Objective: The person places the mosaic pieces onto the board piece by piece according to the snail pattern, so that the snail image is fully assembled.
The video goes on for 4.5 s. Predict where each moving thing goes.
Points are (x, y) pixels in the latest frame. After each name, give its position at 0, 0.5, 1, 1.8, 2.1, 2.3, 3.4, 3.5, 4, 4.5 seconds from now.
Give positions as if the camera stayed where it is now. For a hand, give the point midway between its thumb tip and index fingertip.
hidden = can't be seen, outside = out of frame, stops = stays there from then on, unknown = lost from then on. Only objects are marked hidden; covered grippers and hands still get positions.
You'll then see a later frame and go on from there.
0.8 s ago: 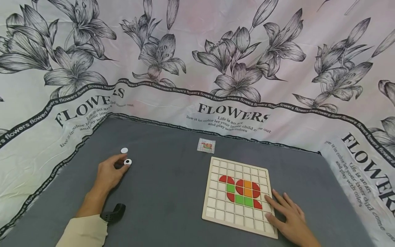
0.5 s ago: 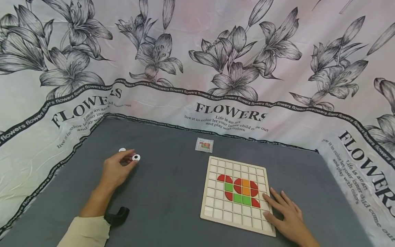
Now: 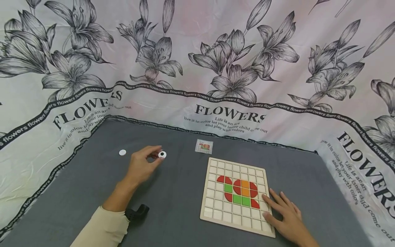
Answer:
round white eye mosaic piece: (162, 154) (192, 156) (218, 162) (229, 170) stops
left hand: (168, 153) (198, 153) (223, 159) (235, 168) (234, 168) (233, 166) (182, 147) (174, 146) (134, 144) (128, 151)

